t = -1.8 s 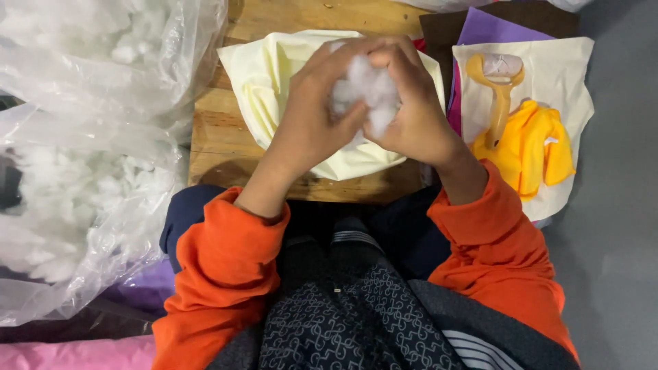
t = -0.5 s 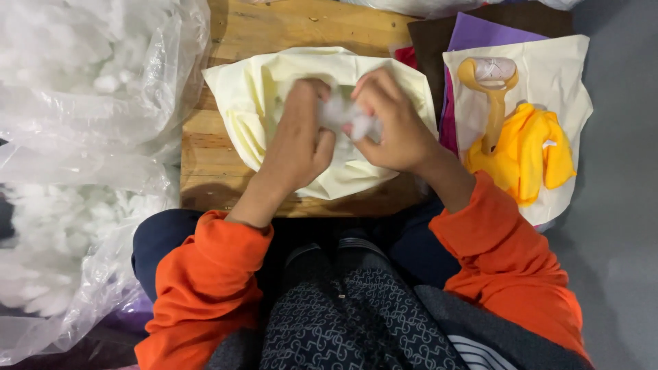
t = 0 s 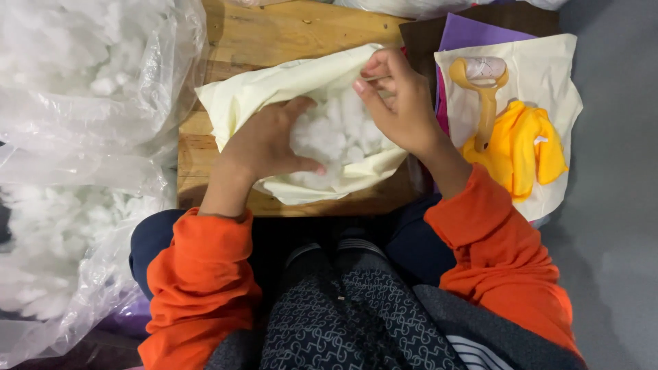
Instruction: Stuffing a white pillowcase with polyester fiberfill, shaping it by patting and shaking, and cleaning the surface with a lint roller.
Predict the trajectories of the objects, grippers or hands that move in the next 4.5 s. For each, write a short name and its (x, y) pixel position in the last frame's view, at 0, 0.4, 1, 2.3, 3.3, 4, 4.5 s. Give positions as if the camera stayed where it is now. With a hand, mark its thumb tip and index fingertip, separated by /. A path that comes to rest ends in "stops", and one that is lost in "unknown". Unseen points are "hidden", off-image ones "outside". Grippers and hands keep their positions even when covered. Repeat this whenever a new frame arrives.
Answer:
cream-white pillowcase: (314, 123) (317, 120) (317, 120) (327, 128) (332, 130) (334, 124) (327, 121)
clump of white fiberfill: (327, 139) (327, 130) (331, 120) hidden hidden hidden hidden
left hand: (314, 168)/(310, 108) (317, 145)/(319, 119) (316, 170)/(323, 139) (204, 115)/(181, 129) (300, 143)/(302, 109) (304, 152)/(312, 117) (322, 133)/(309, 75)
right hand: (360, 83)/(369, 76) (345, 140)/(332, 129) (349, 130)/(333, 121) (458, 108)/(489, 130) (363, 177)/(340, 153) (364, 126)/(344, 99) (358, 140)/(350, 123)

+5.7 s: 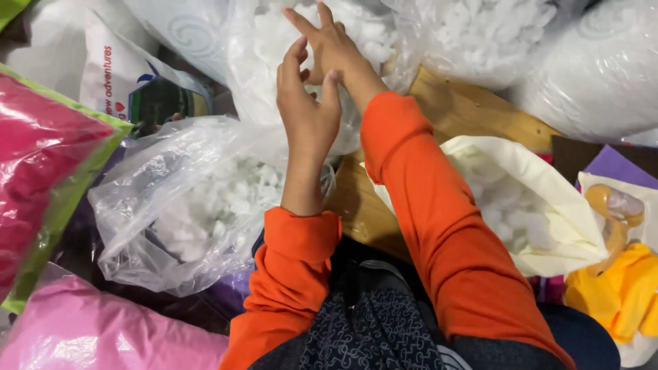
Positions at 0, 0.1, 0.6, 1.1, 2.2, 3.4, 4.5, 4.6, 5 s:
clump of white fiberfill: hidden (317, 34) (381, 94) (493, 192) (481, 181) (482, 177) (482, 173) (467, 169) (504, 173)
left hand: (330, 71)/(304, 39) (329, 63)/(300, 38) (373, 72)/(378, 61) (518, 203)/(501, 171) (524, 186)/(515, 157) (540, 181)/(538, 155) (538, 185)/(544, 165) (539, 184)/(547, 164) (533, 184)/(542, 167)
right hand: (308, 76)/(290, 14) (311, 72)/(300, 42) (408, 103)/(384, 96) (543, 264)/(573, 248) (516, 216)/(536, 209) (501, 200)/(503, 206) (511, 197)/(523, 188) (474, 200)/(480, 186) (523, 188)/(536, 188)

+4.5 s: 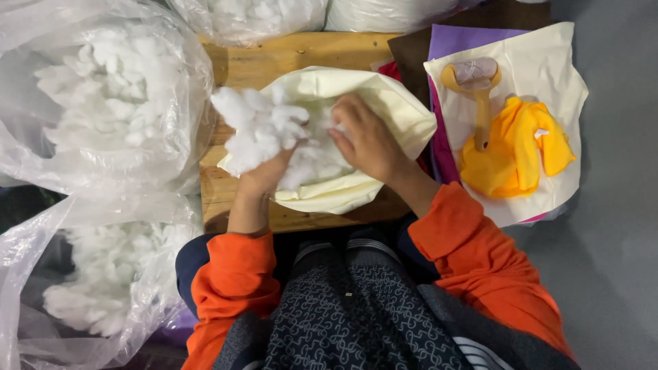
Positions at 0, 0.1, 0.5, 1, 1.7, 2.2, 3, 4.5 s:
cream-white pillowcase: (334, 139) (334, 139) (334, 139) (334, 139) (334, 139) (334, 139) (334, 139) (320, 138)
clump of white fiberfill: (267, 132) (265, 132) (254, 130) (295, 151) (301, 143) (291, 137) (316, 138) (318, 136)
left hand: (295, 122)/(293, 100) (295, 120)/(294, 99) (288, 124)/(287, 105) (304, 131)/(306, 115) (293, 133)/(292, 108) (284, 121)/(278, 102) (302, 149)/(307, 118) (241, 79)/(205, 32)
right hand: (329, 131)/(334, 117) (318, 146)/(318, 130) (330, 118)/(340, 113) (310, 161)/(294, 149) (324, 162)/(323, 144) (313, 174)/(310, 136) (326, 145)/(331, 135) (378, 132)/(370, 90)

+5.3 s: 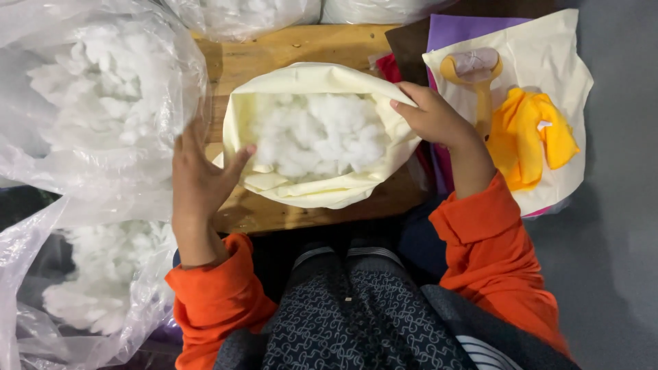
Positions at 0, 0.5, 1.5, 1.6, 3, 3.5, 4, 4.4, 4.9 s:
cream-white pillowcase: (323, 135) (317, 129) (322, 149) (325, 149) (304, 135) (301, 138) (301, 144) (300, 146) (295, 148)
left hand: (253, 144)/(210, 128) (178, 137)/(199, 105) (169, 166)/(159, 143) (183, 164)/(173, 136) (198, 131)/(212, 98) (311, 148)/(318, 129) (306, 158)/(311, 144) (289, 162)/(293, 139) (273, 141)/(271, 97)
right hand: (391, 101)/(383, 100) (448, 59)/(405, 55) (478, 99)/(488, 84) (460, 98)/(473, 96) (337, 186)/(331, 133) (323, 175)/(324, 171) (314, 162)/(306, 146) (331, 160)/(314, 135) (358, 143)/(365, 120)

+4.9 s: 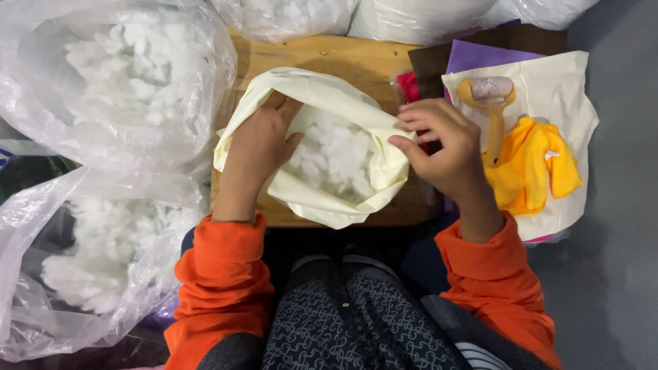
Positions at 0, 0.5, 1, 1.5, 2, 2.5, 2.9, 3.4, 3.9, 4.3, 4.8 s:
cream-white pillowcase: (321, 146) (318, 146) (339, 145) (344, 158) (344, 162) (332, 157) (323, 159) (326, 159) stops
left hand: (298, 138)/(303, 96) (294, 130)/(295, 108) (329, 181)/(329, 137) (330, 181)/(327, 143) (334, 190)/(338, 137) (305, 161)/(312, 130) (300, 148)/(297, 119) (335, 174)/(335, 135) (340, 188)/(340, 135) (336, 182)/(340, 137) (147, 87)/(125, 74)
right hand: (384, 145)/(394, 125) (410, 140)/(409, 151) (400, 119)/(406, 108) (370, 164)/(357, 135) (366, 197)/(345, 162) (363, 191)/(349, 151) (346, 186)/(345, 184) (383, 130)/(401, 103) (394, 119)/(398, 106) (353, 172)/(345, 132) (346, 171)/(345, 161)

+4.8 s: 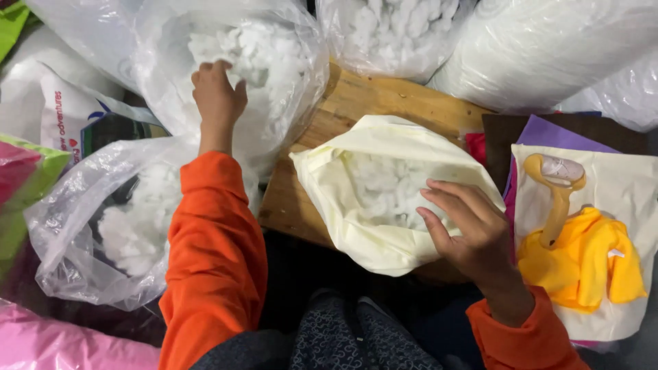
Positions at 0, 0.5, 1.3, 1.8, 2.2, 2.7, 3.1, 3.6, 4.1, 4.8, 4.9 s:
clump of white fiberfill: (242, 72) (239, 83) (229, 54) (323, 127) (425, 190) (410, 192) (384, 187) (404, 190) (394, 175) (420, 173) (421, 166)
left hand: (245, 86)/(232, 71) (261, 120)/(203, 77) (200, 65)/(178, 42) (278, 94)/(277, 83) (398, 235)/(423, 150) (378, 197)/(403, 177) (372, 154)/(363, 125) (418, 213)/(426, 152) (387, 158)/(393, 140) (355, 138)/(355, 139) (371, 139)/(364, 126)
right hand: (420, 206)/(422, 196) (251, 76)/(246, 72) (239, 38)/(246, 40) unknown

